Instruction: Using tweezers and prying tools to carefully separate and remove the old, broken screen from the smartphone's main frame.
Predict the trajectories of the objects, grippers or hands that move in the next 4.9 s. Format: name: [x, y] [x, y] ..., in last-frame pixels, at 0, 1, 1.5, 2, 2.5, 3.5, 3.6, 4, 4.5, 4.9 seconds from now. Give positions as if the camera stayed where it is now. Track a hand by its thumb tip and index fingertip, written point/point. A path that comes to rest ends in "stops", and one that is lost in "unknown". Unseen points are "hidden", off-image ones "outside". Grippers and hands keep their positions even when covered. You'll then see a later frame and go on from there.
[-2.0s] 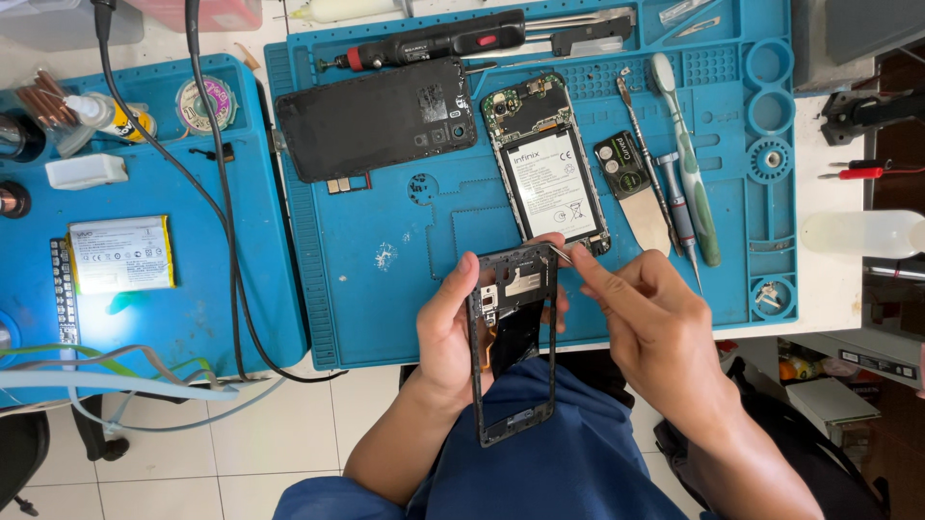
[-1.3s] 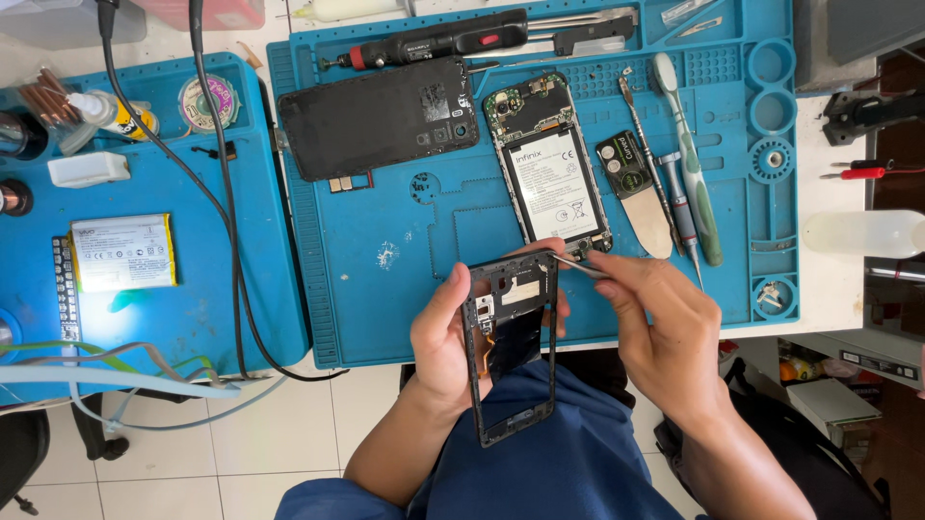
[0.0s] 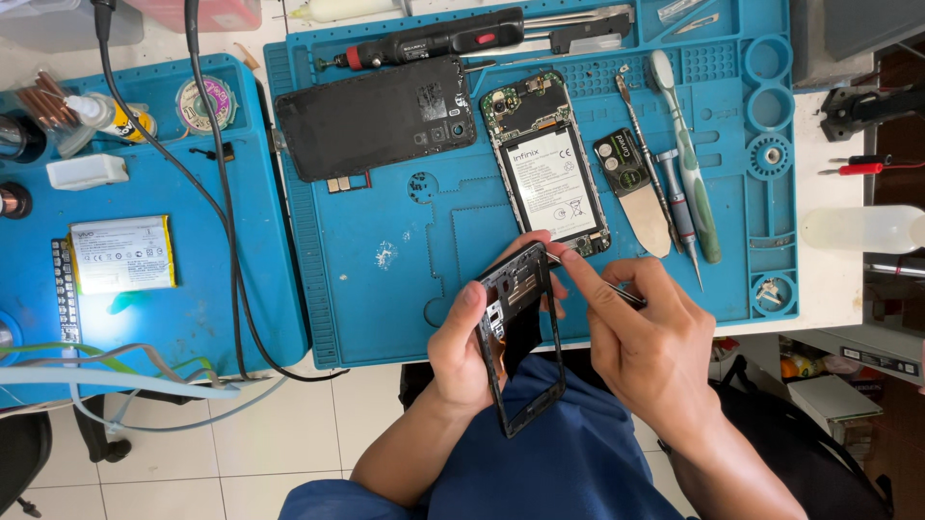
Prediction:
black plastic phone midframe: [519, 338] [509, 335] [506, 338] [506, 343] [498, 352] [485, 349] [488, 345] [486, 343] [492, 349] [503, 352]
metal tweezers: [614, 290] [560, 260] [580, 268] [623, 285] [614, 284] [597, 281] [596, 280] [592, 276] [580, 269] [591, 283]
left hand: [476, 284]/[551, 239] [461, 256]/[545, 229] [457, 255]/[551, 228] [462, 267]/[548, 238] [453, 258]/[551, 240] [472, 265]/[542, 245] [475, 265]/[541, 244] [462, 255]/[547, 245] [465, 247]/[550, 240] [484, 264]/[550, 241]
right hand: [617, 288]/[567, 257] [583, 275]/[558, 257] [594, 280]/[582, 268] [609, 280]/[565, 250] [593, 283]/[550, 252] [599, 287]/[540, 252] [602, 283]/[541, 251] [591, 275]/[577, 267] [596, 269]/[573, 261] [574, 285]/[567, 264]

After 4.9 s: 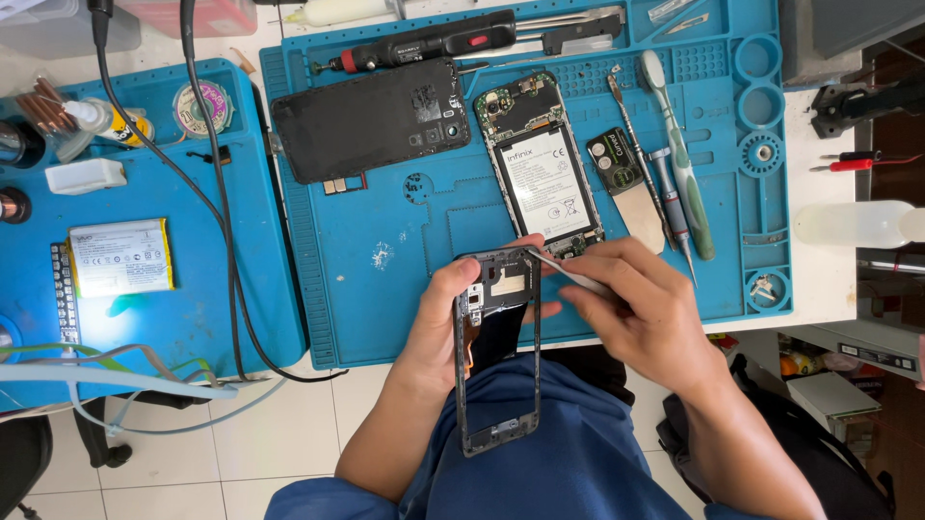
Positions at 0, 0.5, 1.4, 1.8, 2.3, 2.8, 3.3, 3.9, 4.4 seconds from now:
black plastic phone midframe: [499, 350] [502, 351] [500, 346] [493, 352] [494, 348] [491, 353] [499, 348] [489, 339] [481, 343]
metal tweezers: [584, 280] [570, 269] [599, 280] [611, 285] [592, 281] [575, 277] [557, 273] [647, 263] [659, 275]
left hand: [478, 263]/[544, 240] [488, 273]/[550, 243] [482, 274]/[547, 243] [485, 265]/[553, 259] [477, 256]/[551, 253] [485, 268]/[547, 259] [488, 266]/[546, 244] [456, 272]/[527, 240] [454, 271]/[526, 244]
right hand: [567, 282]/[560, 262] [587, 269]/[564, 256] [610, 284]/[563, 266] [612, 286]/[557, 263] [605, 285]/[561, 256] [624, 287]/[549, 261] [587, 283]/[555, 261] [643, 263]/[631, 260] [626, 259]/[613, 254]

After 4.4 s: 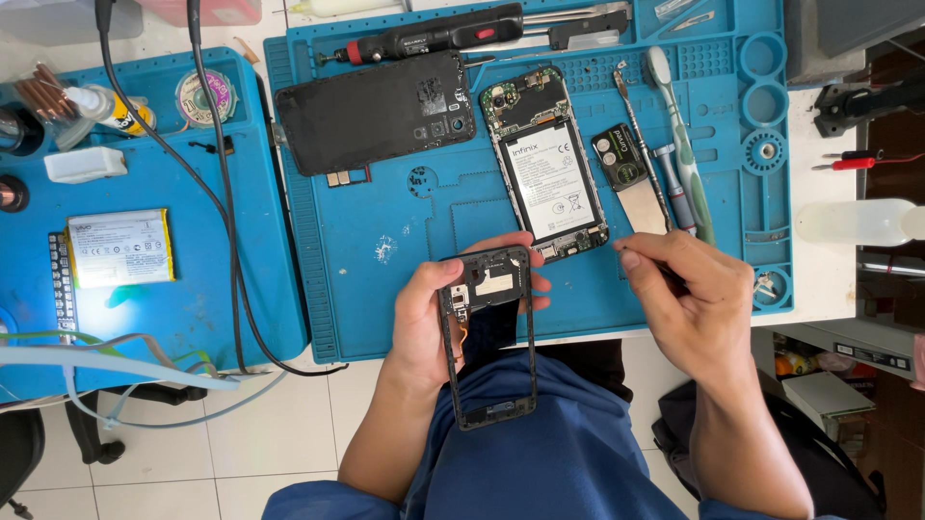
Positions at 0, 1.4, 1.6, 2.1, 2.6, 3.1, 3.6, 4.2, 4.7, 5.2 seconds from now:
black plastic phone midframe: [487, 337] [505, 338] [513, 339] [511, 342] [511, 350] [507, 352] [505, 348] stops
metal tweezers: [665, 270] hidden [586, 269] [548, 258] [530, 253] [548, 267] [565, 274] [576, 277] stops
left hand: [461, 264]/[533, 238] [452, 231]/[557, 231] [479, 235]/[571, 243] [476, 241]/[551, 249] [487, 252]/[557, 250] [472, 240]/[561, 262] [470, 241]/[560, 256] [470, 245]/[558, 258] [489, 239]/[560, 258] [480, 232]/[558, 268]
right hand: [632, 254]/[619, 249] [631, 262]/[614, 240] [587, 276]/[571, 252] [570, 258]/[543, 241] [566, 259]/[539, 259] [579, 282]/[546, 252] [579, 288]/[570, 270] [568, 285]/[563, 271] [590, 266]/[565, 256] [590, 268]/[563, 263]

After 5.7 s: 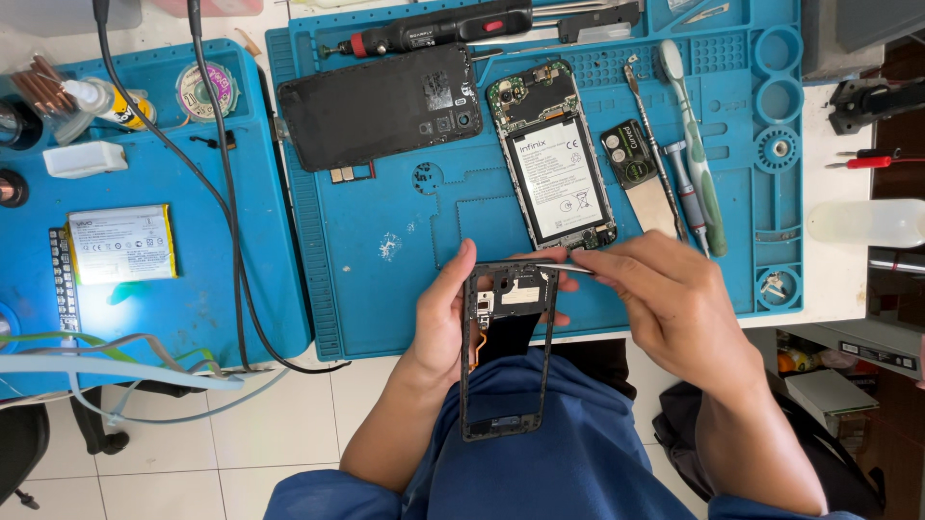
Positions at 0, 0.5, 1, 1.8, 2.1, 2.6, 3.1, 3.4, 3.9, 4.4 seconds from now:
metal tweezers: [584, 270] [569, 282] [583, 275] [601, 285] [592, 274] [630, 273] [639, 276] [653, 267] [770, 251] [688, 233]
right hand: [614, 271]/[581, 255] [604, 276]/[566, 265] [601, 282]/[581, 264] [596, 289]/[596, 282] [599, 285]/[582, 265] [598, 266]/[592, 261] [609, 263]/[599, 261] [621, 258]/[612, 251] [737, 201]/[740, 250] [691, 247]/[690, 183]

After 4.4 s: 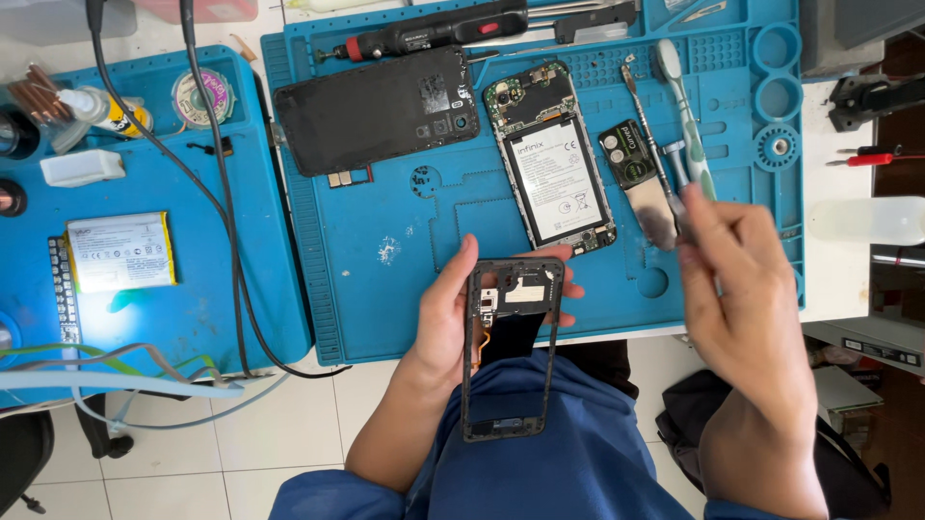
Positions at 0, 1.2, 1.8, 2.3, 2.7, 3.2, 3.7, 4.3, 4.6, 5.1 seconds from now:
metal tweezers: [688, 234] [581, 284] [588, 277] [579, 277] [566, 285] [555, 276] [560, 279] [581, 277] [568, 278] [548, 276]
left hand: [472, 236]/[572, 253] [480, 239]/[568, 250] [481, 241]/[567, 247] [481, 244]/[565, 247] [480, 243]/[567, 253] [481, 242]/[568, 253] [488, 256]/[567, 259] stops
right hand: [692, 248]/[690, 184] [576, 296]/[556, 263] [577, 283]/[546, 262] [587, 277]/[548, 264] [573, 299]/[567, 279] [587, 288]/[560, 271] [571, 286]/[550, 282] [585, 283]/[564, 269] [583, 282]/[563, 270] [570, 278]/[548, 274]

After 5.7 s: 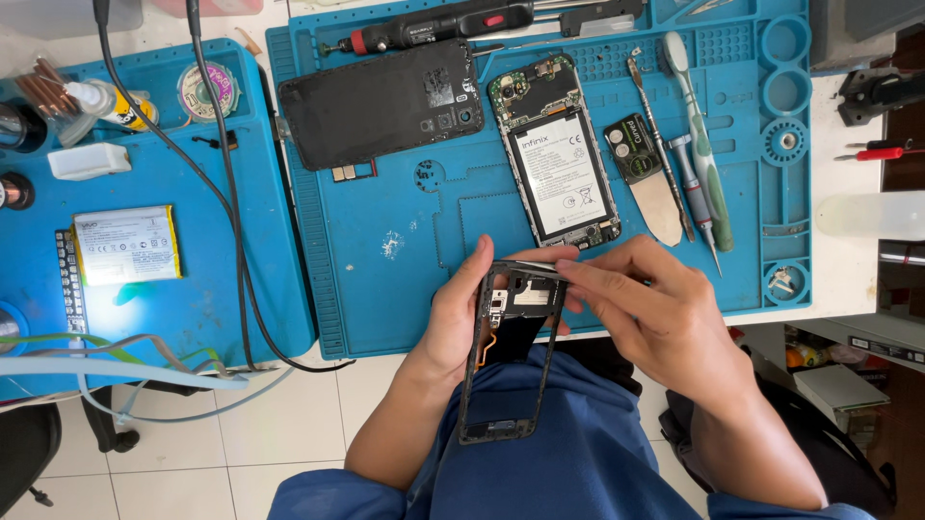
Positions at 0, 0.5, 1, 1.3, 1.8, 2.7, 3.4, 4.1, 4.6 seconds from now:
metal tweezers: [555, 269] [587, 280] [564, 273] [565, 271] [578, 273] [561, 281] [550, 289] stops
left hand: [492, 247]/[576, 254] [491, 239]/[569, 269] [489, 235]/[571, 265] [492, 239]/[569, 264] [493, 236]/[570, 264] [494, 239]/[573, 261] [492, 242]/[570, 246] [489, 241]/[561, 249] [488, 244]/[542, 264]
right hand: [583, 284]/[557, 271] [591, 282]/[551, 275] [589, 284]/[557, 270] [588, 278]/[556, 267] [588, 272]/[548, 269] [585, 288]/[538, 272] [570, 302]/[545, 275] [569, 305]/[553, 277] [577, 294]/[559, 275]

